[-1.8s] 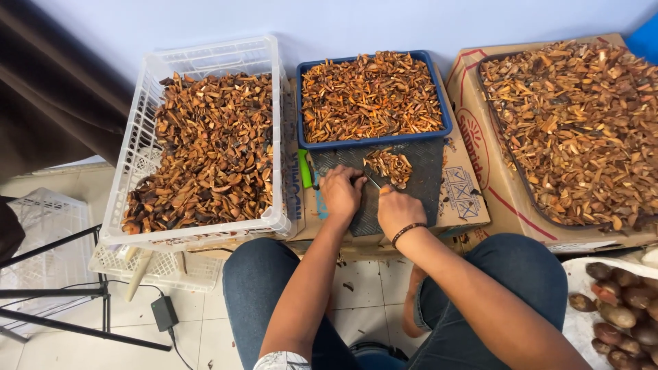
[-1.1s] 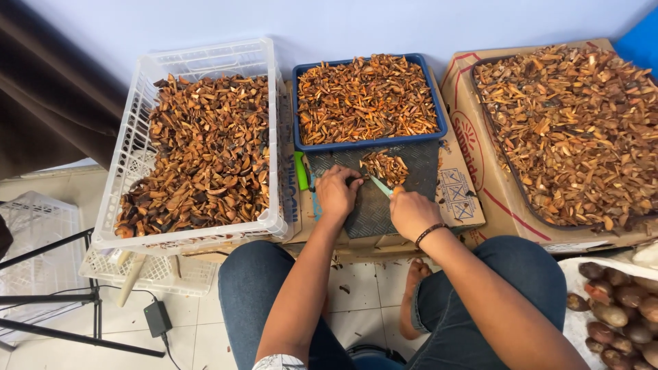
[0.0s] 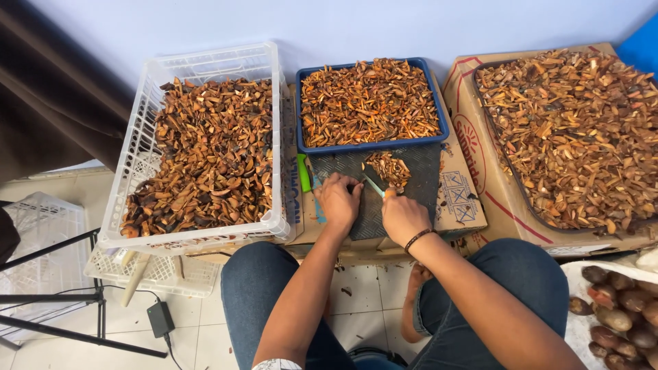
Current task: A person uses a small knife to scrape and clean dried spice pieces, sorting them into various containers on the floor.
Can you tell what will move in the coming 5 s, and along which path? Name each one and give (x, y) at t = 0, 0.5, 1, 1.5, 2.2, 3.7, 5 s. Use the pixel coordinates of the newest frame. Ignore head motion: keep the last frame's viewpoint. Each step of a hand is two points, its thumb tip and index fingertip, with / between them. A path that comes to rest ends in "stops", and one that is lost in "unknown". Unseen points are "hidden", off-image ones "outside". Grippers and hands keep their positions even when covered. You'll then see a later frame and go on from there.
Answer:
light blue paring knife: (381, 193) (375, 189) (379, 196) (379, 186) (420, 177) (429, 191) (429, 191)
long tan dried spice piece: hidden hidden hidden hidden hidden (616, 62) (402, 163)
left hand: (362, 188)/(358, 187) (362, 187)/(358, 187) (362, 188)/(359, 187) (361, 187)/(359, 185) (356, 174)/(357, 165) (366, 181)/(363, 169) (392, 176)/(392, 158)
right hand: (386, 200)/(395, 212) (383, 199)/(388, 192) (383, 205)/(392, 200) (384, 195)/(391, 188) (419, 189)/(435, 175) (622, 67)/(620, 68) (409, 166)/(410, 154)

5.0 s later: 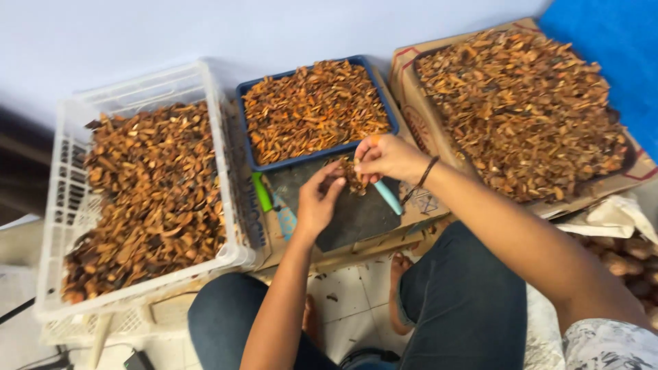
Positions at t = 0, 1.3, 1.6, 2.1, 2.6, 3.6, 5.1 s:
light blue paring knife: (381, 188) (377, 175) (349, 197) (343, 200) (344, 195) (334, 195) (336, 197)
long tan dried spice piece: (352, 168) (326, 191) (323, 188) (325, 189) (324, 188) (321, 186) (319, 190)
left hand: (343, 183)/(341, 165) (322, 199)/(315, 185) (322, 198)/(318, 193) (328, 201)/(320, 194) (328, 200)/(320, 193) (325, 198)/(323, 199) (322, 195)/(319, 198)
right hand: (358, 170)/(358, 157) (382, 186)/(385, 172) (356, 206)/(359, 197) (345, 208)/(357, 217) (351, 203)/(353, 192) (345, 206)/(347, 193) (342, 207)/(349, 207)

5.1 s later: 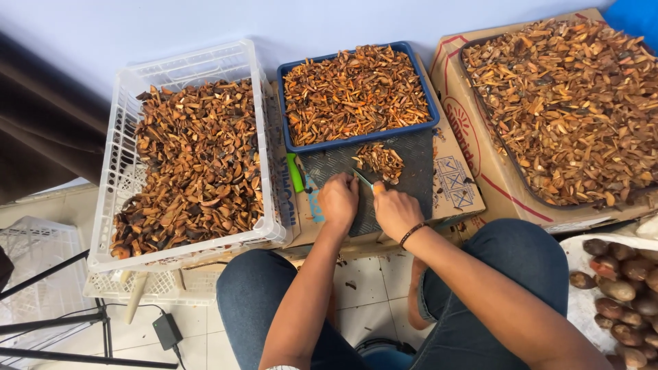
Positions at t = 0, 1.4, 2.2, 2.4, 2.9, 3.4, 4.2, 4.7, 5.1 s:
light blue paring knife: (371, 185) (370, 187) (402, 172) (425, 169) (418, 166) (442, 179) stops
left hand: (356, 182)/(352, 186) (355, 183)/(353, 186) (359, 179)/(359, 183) (357, 178)/(358, 179) (346, 176)/(345, 170) (354, 175)/(352, 169) stops
right hand: (377, 196)/(383, 197) (377, 198)/(382, 197) (403, 178)/(412, 175) (427, 176)/(438, 174) (418, 182)/(431, 163) (473, 144)/(478, 137) outside outside outside

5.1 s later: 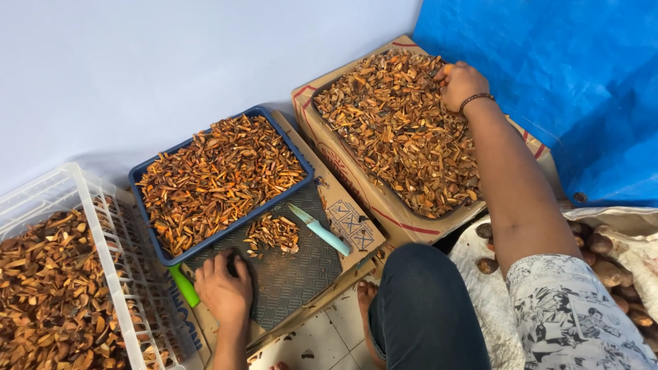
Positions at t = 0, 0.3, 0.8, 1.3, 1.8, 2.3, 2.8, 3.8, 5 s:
light blue paring knife: (318, 228) (318, 228) (318, 228) (318, 228) (318, 228) (306, 221) (309, 218) (269, 257) (262, 265)
thin brown dried spice piece: hidden hidden (423, 84) (390, 98) (265, 237) (257, 245) (257, 251) (255, 250) (250, 253)
left hand: (236, 260)/(229, 254) (236, 261)/(229, 254) (236, 261)/(229, 254) (232, 255)/(228, 250) (255, 257)/(250, 242) (252, 262)/(249, 260) (248, 271)/(245, 263) (246, 268)/(241, 263) (244, 267)/(241, 265)
right hand: (451, 89)/(439, 83) (441, 88)/(434, 83) (425, 87)/(427, 86) (393, 108)/(396, 99) (260, 259)/(261, 249) (309, 237)/(317, 215) (318, 230)/(329, 225) (277, 263)/(290, 254) (276, 276)/(278, 260)

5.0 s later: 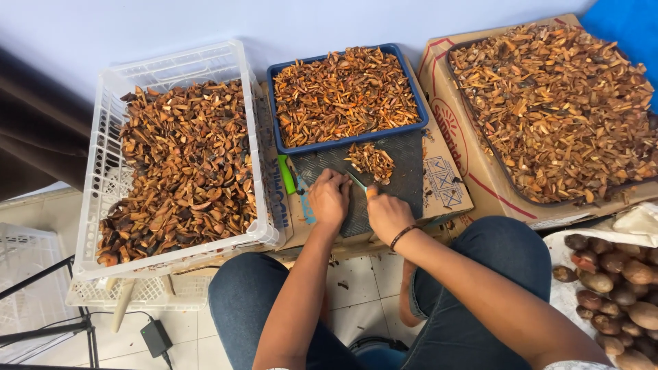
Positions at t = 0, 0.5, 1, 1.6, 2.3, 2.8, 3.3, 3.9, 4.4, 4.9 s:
light blue paring knife: (364, 188) (363, 180) (363, 188) (360, 186) (365, 189) (407, 169) (408, 171) (416, 189) stops
right hand: (374, 202)/(377, 190) (372, 193)/(376, 180) (370, 197)/(376, 188) (370, 200)/(373, 191) (378, 203)/(380, 197) (411, 176)/(421, 183) (411, 185)/(419, 178) (558, 106)/(549, 101) outside outside

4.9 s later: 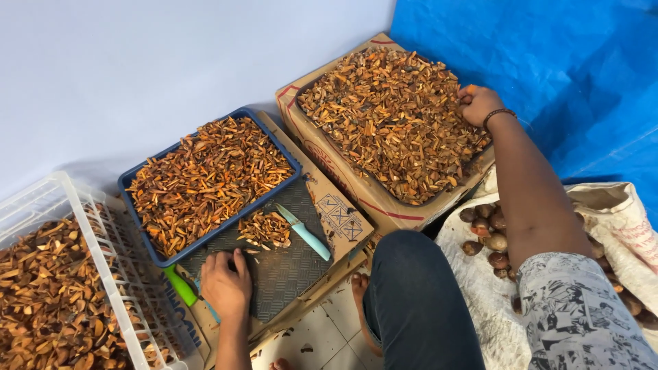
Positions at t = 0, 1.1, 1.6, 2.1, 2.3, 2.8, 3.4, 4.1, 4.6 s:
light blue paring knife: (302, 231) (302, 231) (302, 231) (302, 231) (302, 231) (292, 225) (280, 216) (271, 239) (262, 250)
reddish-brown dried spice chunk: hidden (467, 111) (416, 124) (251, 244) (250, 246) (235, 258) stops
left hand: (236, 251)/(232, 266) (239, 251)/(236, 265) (243, 251)/(229, 241) (264, 251)/(253, 235) (258, 251)/(248, 239) (238, 263)/(236, 254) (231, 267)/(227, 256) (232, 267)/(228, 261) (235, 263)/(230, 259)
right hand: (464, 109)/(459, 98) (470, 120)/(464, 108) (417, 114)/(416, 115) (255, 238)/(264, 239) (244, 233)/(256, 243) (285, 245)/(289, 220) (279, 231)/(281, 216) (268, 251)/(283, 244) (263, 266)/(277, 265)

